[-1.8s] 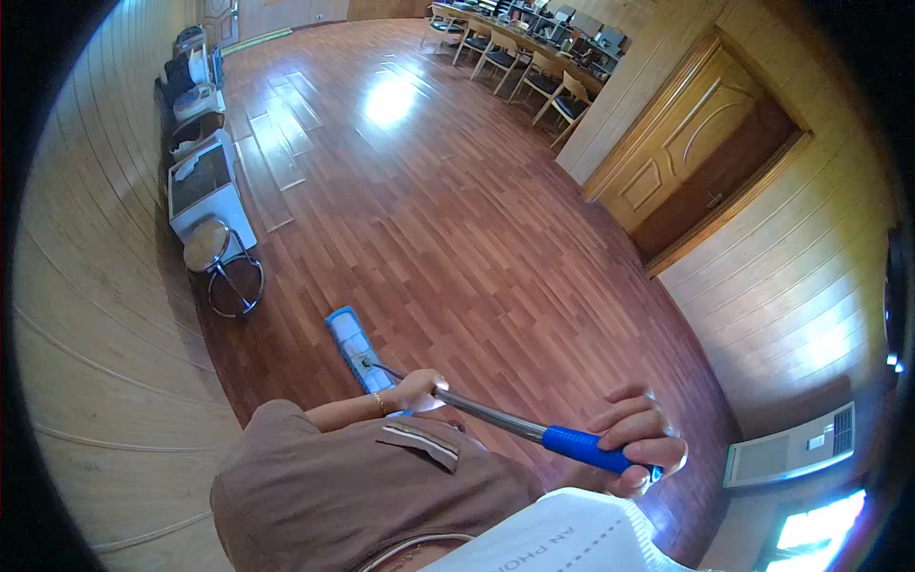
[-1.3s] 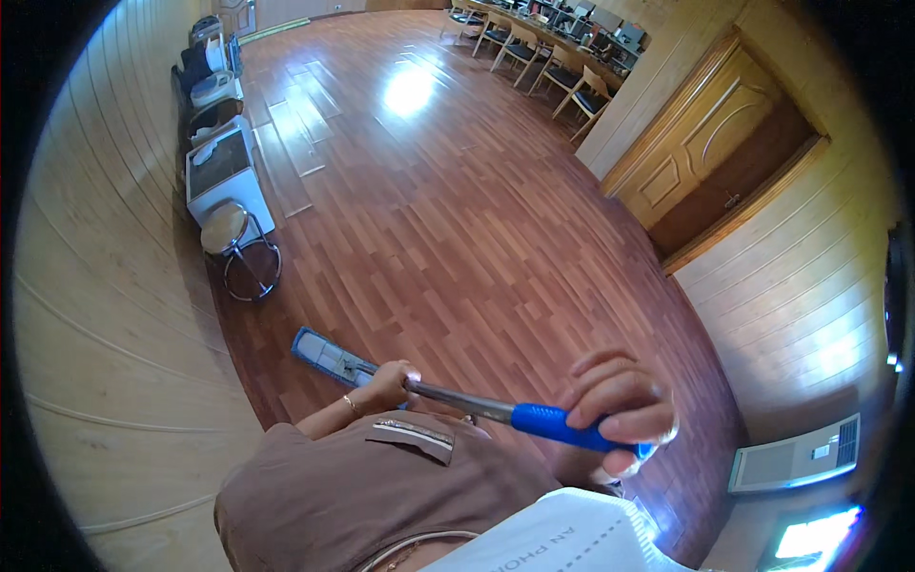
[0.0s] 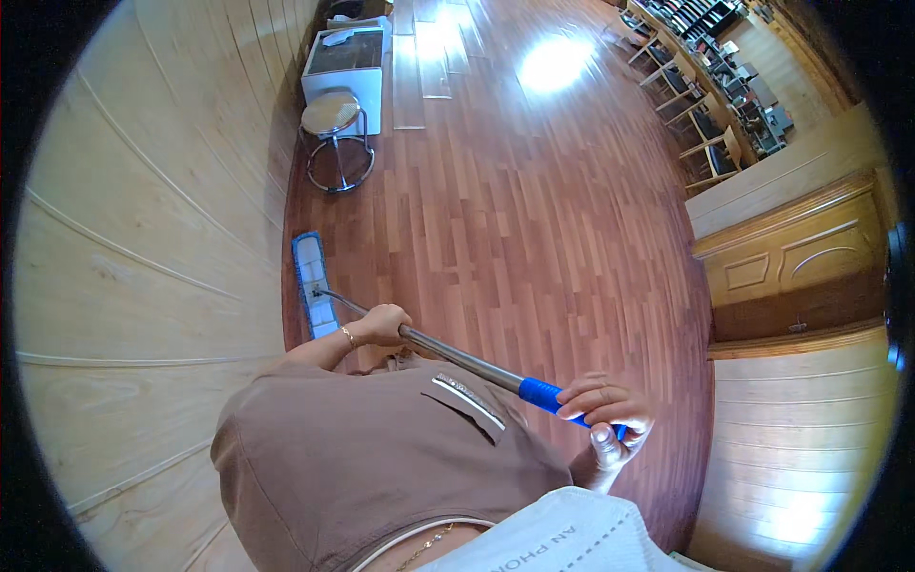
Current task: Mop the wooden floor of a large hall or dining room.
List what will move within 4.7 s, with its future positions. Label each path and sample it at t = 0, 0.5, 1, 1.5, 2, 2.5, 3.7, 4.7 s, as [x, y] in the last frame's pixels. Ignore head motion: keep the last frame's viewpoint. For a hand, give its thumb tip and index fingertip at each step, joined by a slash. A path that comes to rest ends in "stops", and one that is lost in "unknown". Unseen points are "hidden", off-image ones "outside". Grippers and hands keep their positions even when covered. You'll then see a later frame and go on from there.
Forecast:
blue flat mop with metal handle: [409, 333] [537, 353] [582, 318] [554, 200] [556, 201] [601, 291] [620, 364] [559, 203]
left hand: [404, 338]/[399, 334] [511, 362]/[506, 348] [542, 324]/[540, 316] [528, 218]/[526, 207] [530, 213]/[532, 212] [569, 360]/[573, 348] [564, 422]/[571, 420] [533, 223]/[536, 215]
right hand: [590, 439]/[587, 428] [678, 499]/[672, 484] [678, 455]/[674, 450] [608, 242]/[610, 249] [596, 239]/[599, 243] [662, 414]/[656, 420] [662, 459]/[652, 455] [593, 241]/[594, 239]

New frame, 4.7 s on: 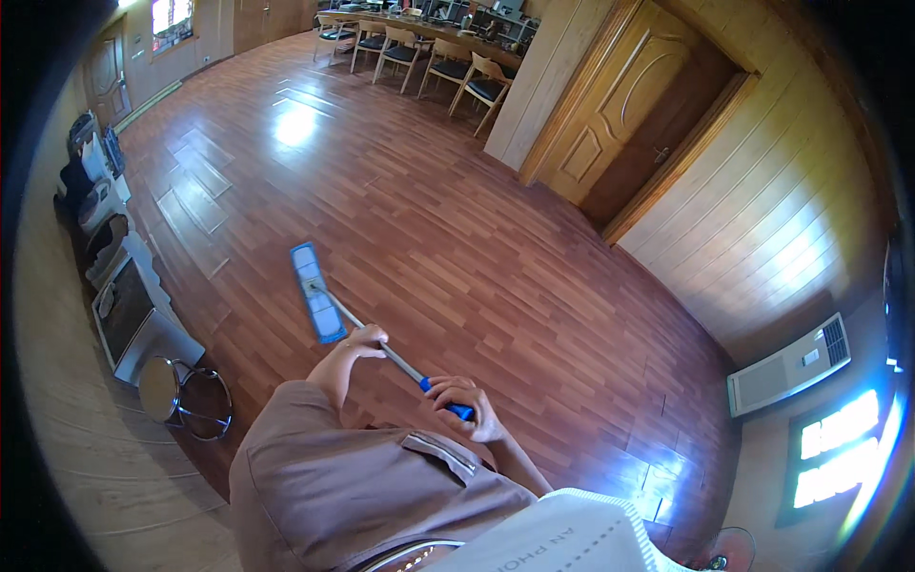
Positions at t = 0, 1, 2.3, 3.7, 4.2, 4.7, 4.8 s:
blue flat mop with metal handle: [386, 349] [439, 401] [568, 405] [479, 283] [610, 339] [532, 334] [514, 334]
left hand: [384, 356]/[381, 345] [424, 398]/[416, 395] [563, 445]/[564, 444] [503, 316]/[489, 315] [593, 365]/[596, 344] [555, 321]/[538, 260] [522, 294]/[503, 265]
right hand: [441, 413]/[440, 406] [535, 471]/[529, 460] [626, 527]/[626, 525] [596, 338]/[593, 339] [702, 363]/[703, 320] [488, 356]/[491, 352] [469, 358]/[483, 353]

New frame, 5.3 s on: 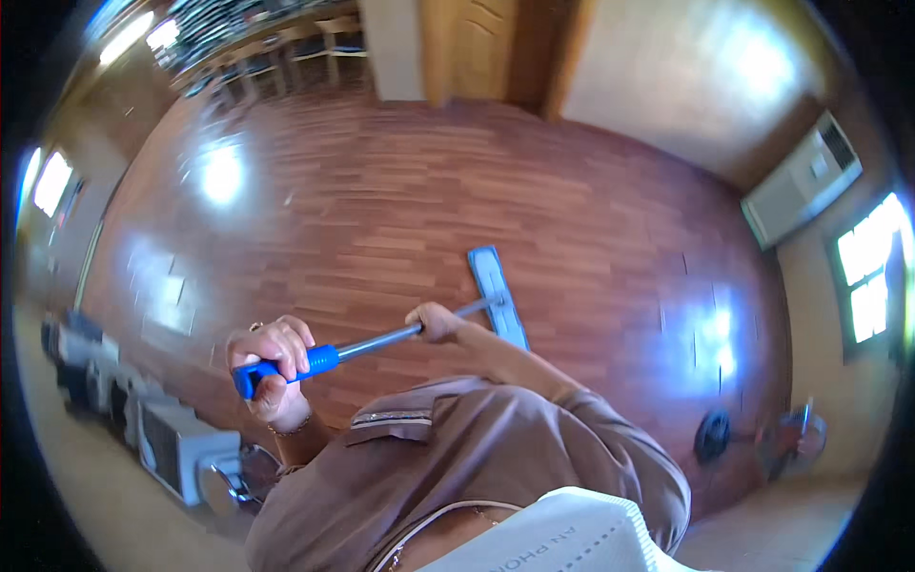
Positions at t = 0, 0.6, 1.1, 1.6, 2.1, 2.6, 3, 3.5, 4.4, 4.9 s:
blue flat mop with metal handle: [415, 329] [597, 332] [664, 362] [678, 367] [686, 331] [698, 278] [665, 230] [596, 243] [620, 216] [671, 236]
left hand: [279, 389]/[269, 357] [585, 382]/[582, 362] [656, 380]/[660, 368] [677, 335]/[681, 334] [694, 282]/[694, 280] [705, 260]/[707, 255] [689, 227]/[690, 218] [728, 289]/[707, 268] [663, 240]/[652, 236] [683, 242]/[682, 237]
right hand: [409, 341]/[416, 336] [565, 333]/[569, 330] [629, 356]/[638, 364] [650, 371]/[654, 380] [656, 344]/[660, 352] [669, 297]/[673, 296] [633, 258]/[635, 255] [544, 294]/[540, 287] [587, 238]/[585, 237] [646, 257]/[648, 254]

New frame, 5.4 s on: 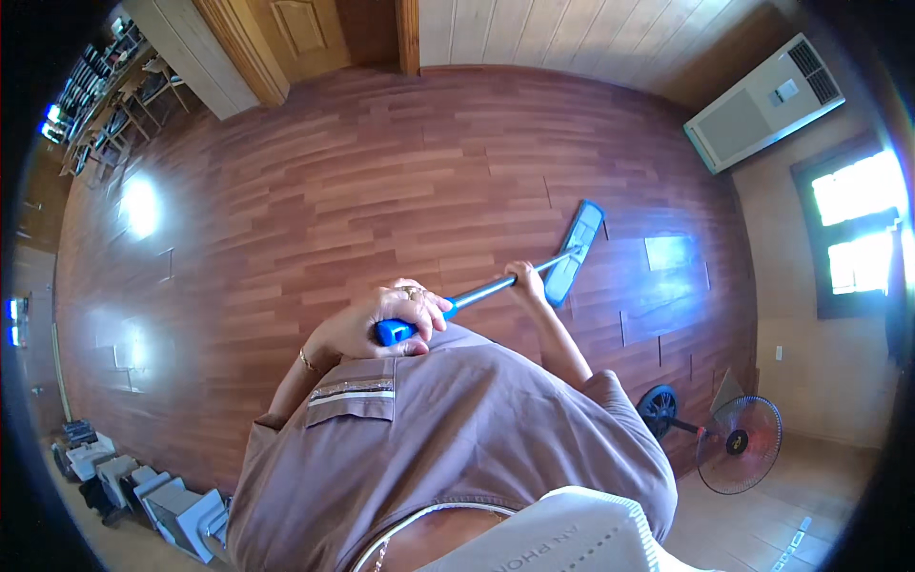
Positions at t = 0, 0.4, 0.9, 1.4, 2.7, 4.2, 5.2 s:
blue flat mop with metal handle: [509, 280] [472, 226] [466, 126] [414, 93] [223, 369] [229, 111] [276, 109]
left hand: [426, 355]/[426, 342] [365, 259]/[366, 241] [396, 125]/[391, 115] [381, 98]/[373, 94] [220, 441]/[154, 438] [277, 103]/[269, 96] [300, 118]/[301, 117]
right hand: [495, 277]/[510, 278] [473, 238]/[486, 240] [465, 155]/[474, 153] [416, 124]/[426, 118] [283, 368]/[273, 359] [226, 131]/[223, 109] [276, 116]/[274, 111]

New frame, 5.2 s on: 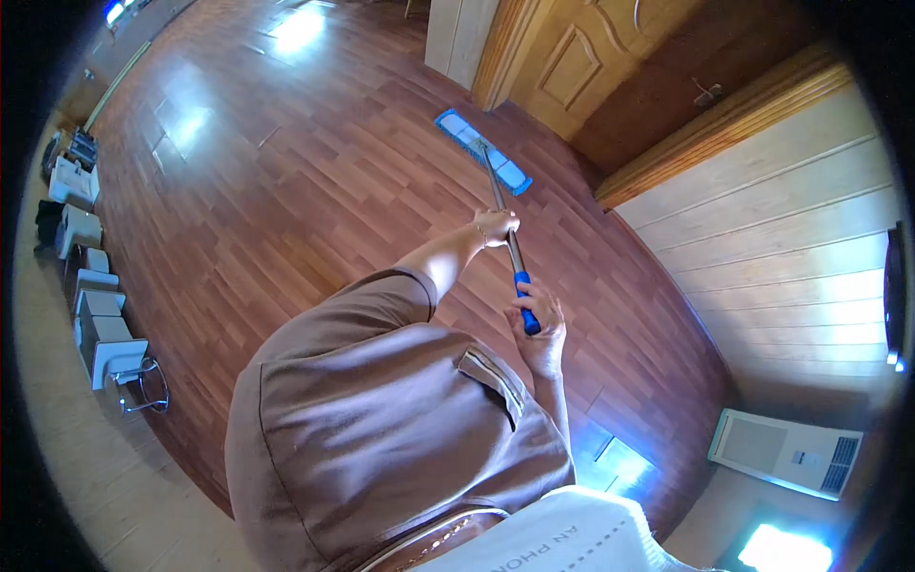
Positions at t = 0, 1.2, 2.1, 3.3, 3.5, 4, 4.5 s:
blue flat mop with metal handle: [509, 235] [466, 288] [425, 157] [349, 185] [390, 260] [484, 402] [476, 418]
left hand: [512, 236]/[512, 234] [515, 312]/[518, 312] [437, 167]/[437, 165] [359, 200]/[358, 199] [396, 261]/[396, 257] [484, 388]/[483, 379] [479, 462]/[484, 454]
right hand: [517, 313]/[522, 308] [657, 447]/[658, 436] [448, 211]/[453, 191] [395, 240]/[398, 221] [440, 364]/[445, 345] [490, 539]/[501, 518] outside

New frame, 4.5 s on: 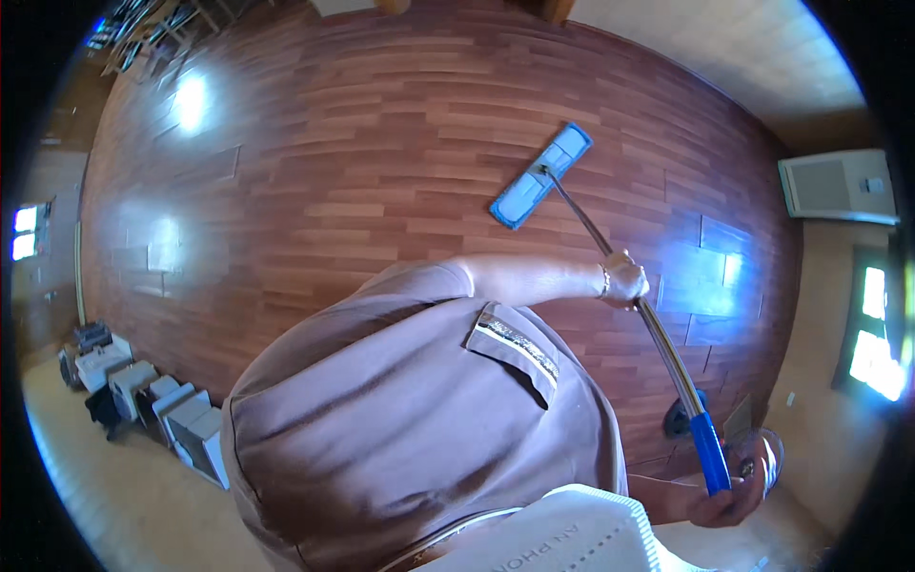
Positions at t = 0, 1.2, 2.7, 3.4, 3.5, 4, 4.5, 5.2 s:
blue flat mop with metal handle: [608, 253] [300, 261] [481, 373] [612, 368] [614, 364] [583, 300] [648, 352] [632, 438]
left hand: [625, 308]/[625, 298] [332, 246]/[332, 242] [488, 321]/[472, 321] [534, 537]/[548, 470] [544, 525]/[544, 476] [542, 433]/[536, 431] [604, 431]/[611, 423] [598, 488]/[609, 479]
right hand: [732, 500]/[754, 461] [346, 346]/[350, 339] [556, 536]/[573, 525] [535, 425]/[542, 415] [519, 366]/[528, 353] [545, 267]/[548, 262] [624, 316]/[624, 318] [611, 398]/[618, 408]

